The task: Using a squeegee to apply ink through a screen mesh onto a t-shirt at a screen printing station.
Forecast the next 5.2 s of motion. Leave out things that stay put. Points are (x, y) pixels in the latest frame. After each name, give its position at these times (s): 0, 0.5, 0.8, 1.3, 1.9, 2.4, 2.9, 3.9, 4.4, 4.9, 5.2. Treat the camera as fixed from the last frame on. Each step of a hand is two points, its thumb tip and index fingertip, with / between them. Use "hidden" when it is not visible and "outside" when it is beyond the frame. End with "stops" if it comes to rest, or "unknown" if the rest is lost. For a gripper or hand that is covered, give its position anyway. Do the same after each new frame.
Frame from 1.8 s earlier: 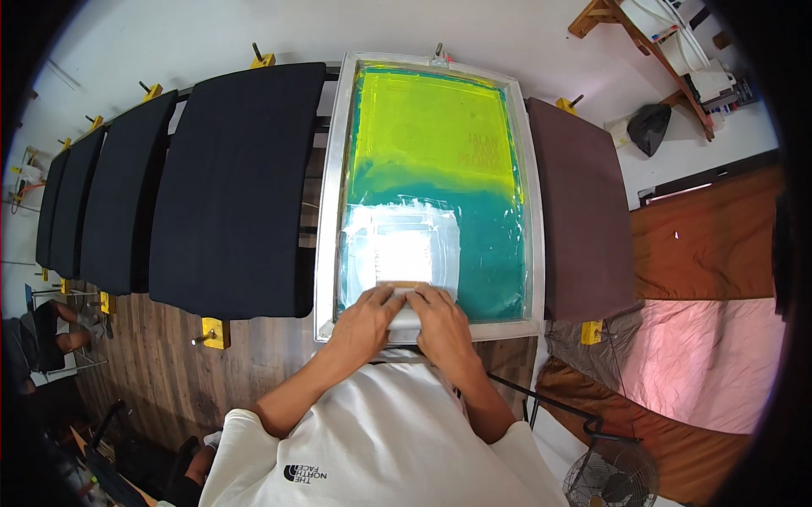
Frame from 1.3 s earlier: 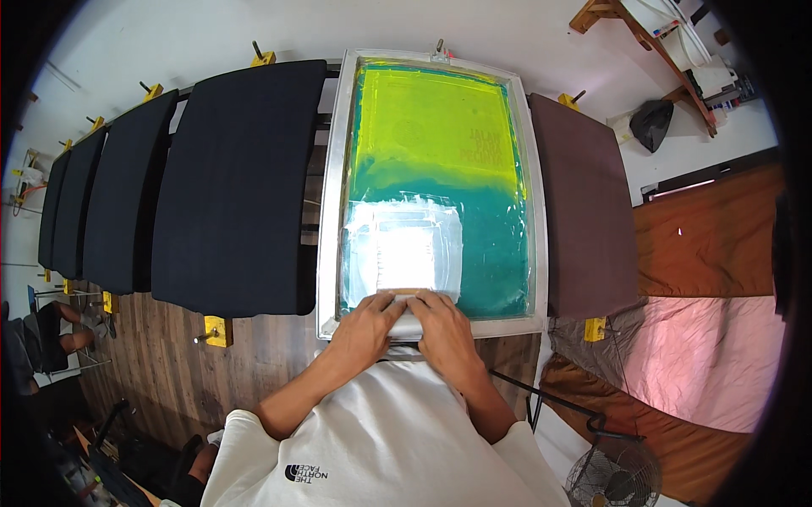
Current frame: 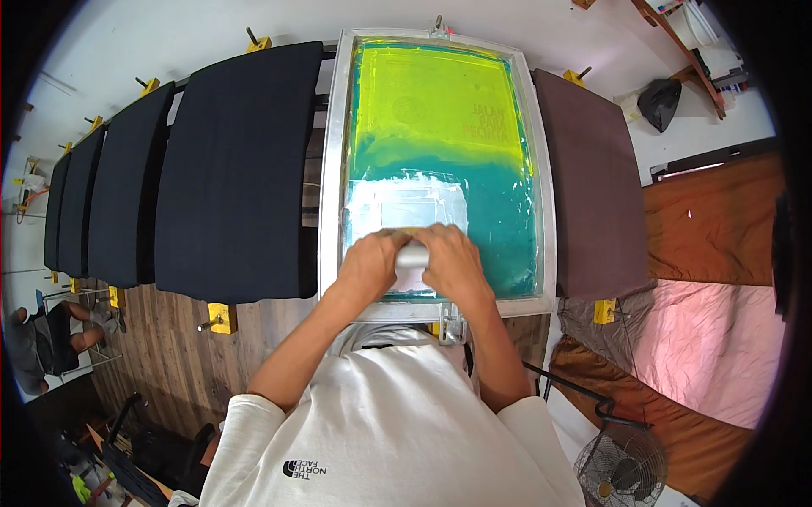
aluminum-handled squeegee: (411, 252) (412, 266) (408, 245) (410, 234) (410, 263) (403, 216) (406, 249) (407, 290) stops
left hand: (384, 260)/(406, 238) (383, 277)/(399, 263) (384, 268)/(406, 239) (383, 245)/(406, 225) (382, 271)/(404, 250) (376, 226)/(399, 208) (376, 259)/(401, 239) (379, 296)/(399, 277) (379, 295)/(400, 275) (382, 303)/(397, 277) (383, 309)/(398, 281)
right hand: (434, 263)/(418, 238) (436, 280)/(425, 269) (433, 261)/(418, 239) (436, 239)/(422, 224) (436, 271)/(421, 256) (428, 229)/(417, 213) (427, 262)/(417, 244) (459, 337)/(446, 341) (451, 332)/(444, 343) stops

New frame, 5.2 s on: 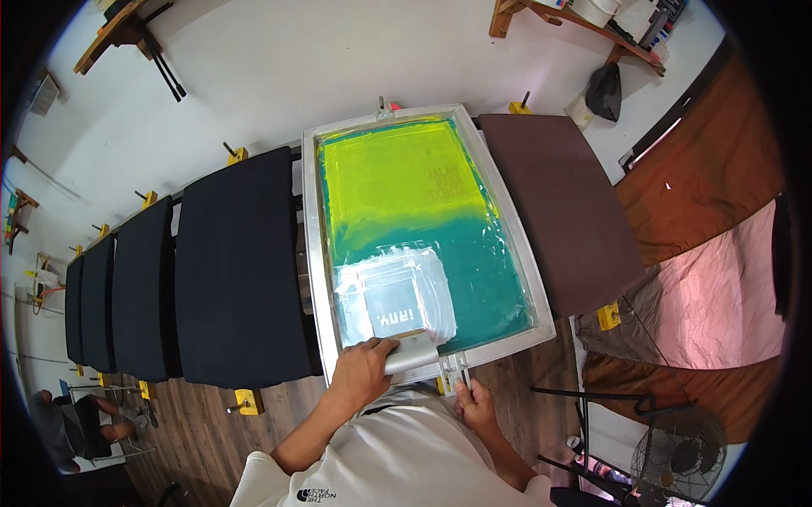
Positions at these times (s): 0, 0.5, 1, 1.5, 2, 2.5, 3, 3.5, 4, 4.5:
aluminum-handled squeegee: (406, 351) (407, 352) (410, 349) (409, 347) (411, 346) (413, 341) (412, 338) (402, 329) (401, 328) (407, 334)
left hand: (386, 372)/(394, 345) (387, 368)/(393, 344) (389, 367)/(395, 342) (388, 363)/(395, 341) (390, 364)/(396, 341) (392, 355)/(398, 335) (390, 350)/(397, 332) (382, 343)/(386, 325) (374, 342)/(386, 326) (390, 349)/(394, 332)
right hand: (456, 383)/(458, 396) (458, 380)/(461, 393) (463, 372)/(464, 382) (462, 369)/(464, 381) (462, 367)/(465, 380) (464, 362)/(467, 372) (463, 358)/(466, 366) (459, 360)/(458, 370) (455, 372)/(466, 379) (427, 337)/(415, 327)

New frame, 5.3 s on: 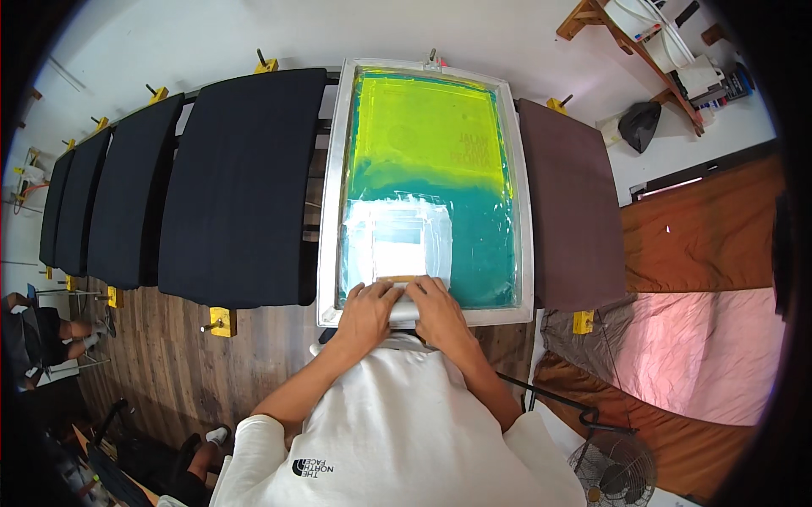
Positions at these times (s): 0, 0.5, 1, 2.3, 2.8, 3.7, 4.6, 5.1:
aluminum-handled squeegee: (403, 297) (398, 274) (401, 249) (400, 257) (402, 254) (403, 228) (400, 252) (400, 283)
left hand: (383, 313)/(399, 287) (374, 288)/(394, 266) (377, 257)/(396, 240) (378, 266)/(395, 247) (379, 262)/(395, 246) (382, 237)/(392, 223) (374, 261)/(389, 245) (379, 290)/(389, 276)
right hand: (423, 310)/(408, 292) (418, 286)/(404, 265) (421, 256)/(408, 239) (421, 264)/(409, 246) (421, 259)/(411, 246) (422, 239)/(410, 226) (419, 263)/(404, 247) (418, 293)/(407, 280)

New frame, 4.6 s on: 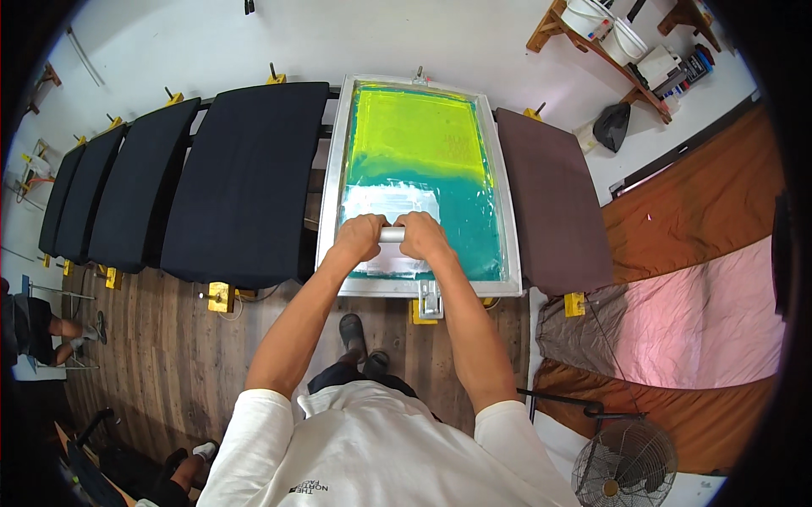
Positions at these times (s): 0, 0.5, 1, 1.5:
aluminum-handled squeegee: (392, 233) (392, 261) (391, 247) (395, 216)
left hand: (368, 241)/(382, 229) (372, 268)/(381, 256) (375, 256)/(385, 238) (373, 224)/(386, 213)
right hand: (409, 242)/(396, 230) (409, 270)/(399, 259) (408, 256)/(395, 234) (413, 228)/(403, 217)

